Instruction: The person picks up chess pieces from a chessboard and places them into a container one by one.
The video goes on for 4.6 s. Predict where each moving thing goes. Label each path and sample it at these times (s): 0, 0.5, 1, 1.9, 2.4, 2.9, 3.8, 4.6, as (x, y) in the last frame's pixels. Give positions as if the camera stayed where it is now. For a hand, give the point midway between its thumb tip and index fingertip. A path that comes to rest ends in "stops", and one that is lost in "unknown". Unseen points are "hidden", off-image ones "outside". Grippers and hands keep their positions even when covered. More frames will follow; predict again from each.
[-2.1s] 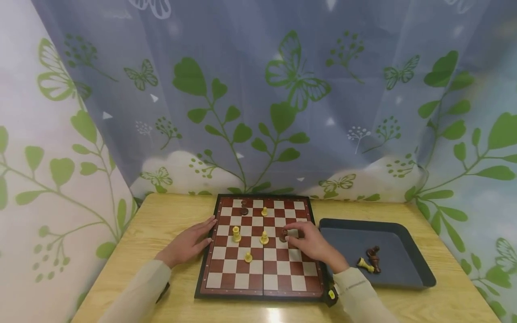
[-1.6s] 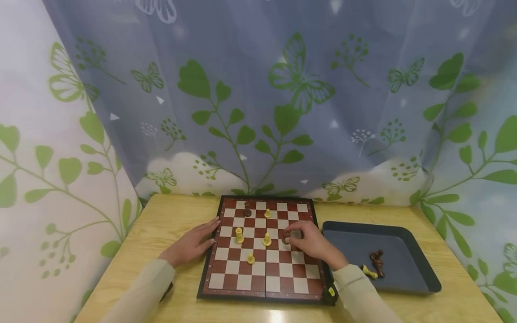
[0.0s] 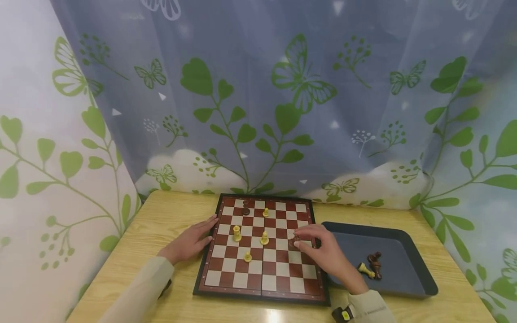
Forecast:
dark brown chess pawn: (293, 241) (308, 245) (330, 247) (378, 248) (388, 250) (389, 253) (389, 257) (389, 260)
right hand: (292, 235) (307, 235) (330, 237) (374, 239) (383, 239) (384, 243) (382, 247) (383, 242)

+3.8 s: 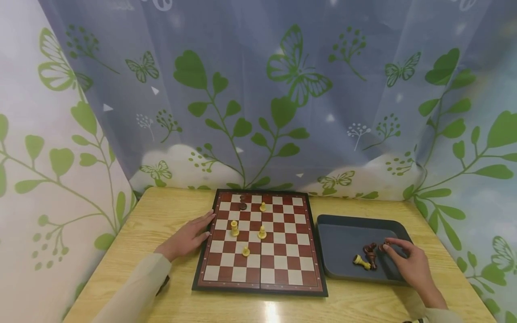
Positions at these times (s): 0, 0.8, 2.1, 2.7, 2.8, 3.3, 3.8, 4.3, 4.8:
cream chess bishop: (262, 232) (262, 232) (262, 232) (262, 232) (262, 234) (262, 234) (266, 226) (284, 223) (313, 223)
right hand: (377, 238) (378, 234) (273, 225) (262, 226) (261, 226) (260, 227) (264, 221) (282, 216) (310, 216)

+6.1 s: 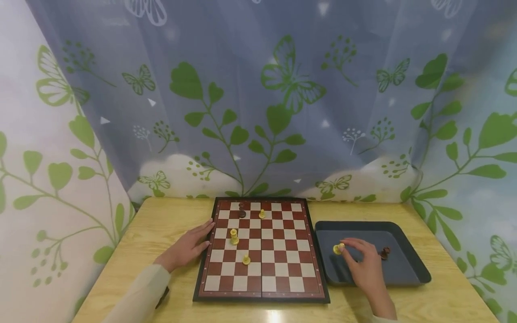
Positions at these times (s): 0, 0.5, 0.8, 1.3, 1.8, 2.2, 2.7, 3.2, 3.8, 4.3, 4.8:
cream chess bishop: (338, 249) (343, 253) (344, 254) (343, 255) (343, 260) stops
right hand: (336, 241) (342, 245) (342, 246) (341, 247) (341, 247) (338, 247) (287, 250) (251, 243) (247, 250) (245, 253) (250, 247)

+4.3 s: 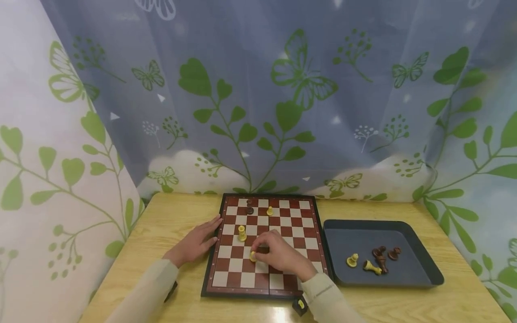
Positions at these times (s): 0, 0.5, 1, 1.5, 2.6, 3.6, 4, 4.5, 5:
cream chess pawn: (253, 256) (258, 251) (282, 244) (301, 243) (347, 250) (368, 239) (364, 241) (363, 247) (362, 250)
right hand: (252, 250) (258, 245) (280, 238) (302, 237) (345, 243) (363, 233) stops

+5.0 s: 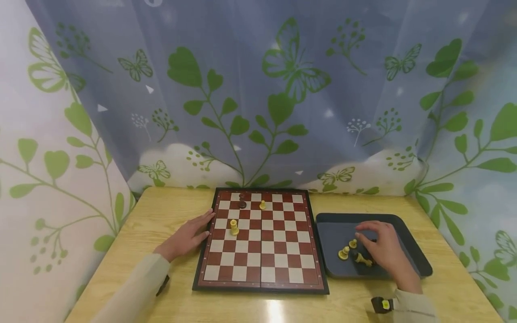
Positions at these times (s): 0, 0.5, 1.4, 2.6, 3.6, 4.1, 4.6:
cream chess pawn: (263, 205) (263, 205) (263, 205) (263, 205) (262, 208) (262, 204) (280, 204)
right hand: (351, 229) (336, 222) (300, 208) (267, 200) (260, 203) (260, 198) (277, 200)

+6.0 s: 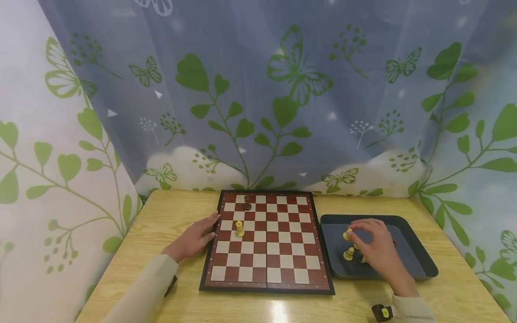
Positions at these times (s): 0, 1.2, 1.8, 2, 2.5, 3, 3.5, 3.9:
cream chess pawn: (347, 234) (368, 233) (367, 234) (363, 239) stops
right hand: (343, 229) (362, 227) (361, 228) (362, 228) (354, 222) (330, 228) (294, 230) (269, 228)

